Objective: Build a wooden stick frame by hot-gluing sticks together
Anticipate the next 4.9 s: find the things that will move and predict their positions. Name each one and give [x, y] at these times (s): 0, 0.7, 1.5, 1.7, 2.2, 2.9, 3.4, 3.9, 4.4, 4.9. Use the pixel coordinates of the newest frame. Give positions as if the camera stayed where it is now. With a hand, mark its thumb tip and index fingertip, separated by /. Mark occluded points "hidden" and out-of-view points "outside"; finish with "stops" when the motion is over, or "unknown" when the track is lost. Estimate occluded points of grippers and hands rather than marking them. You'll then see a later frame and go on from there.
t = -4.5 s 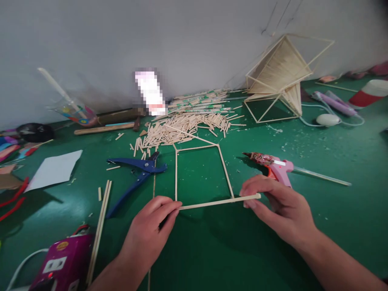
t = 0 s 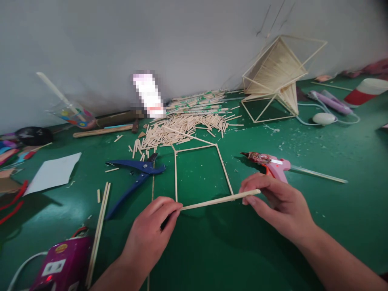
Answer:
right hand: [248, 197]/[244, 194] [248, 197]/[245, 195] [247, 197]/[245, 194] [248, 197]/[245, 194] [248, 198]/[245, 195] [281, 188]/[264, 189] [283, 169]/[288, 166] [280, 191]/[276, 188] [251, 196]/[246, 194] [250, 195]/[246, 193]

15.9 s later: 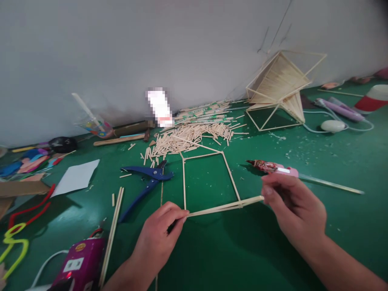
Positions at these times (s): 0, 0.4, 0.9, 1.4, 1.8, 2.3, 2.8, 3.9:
right hand: [266, 190]/[264, 181] [268, 189]/[263, 181] [274, 187]/[272, 179] [281, 169]/[277, 165] [226, 152]/[229, 150] unknown

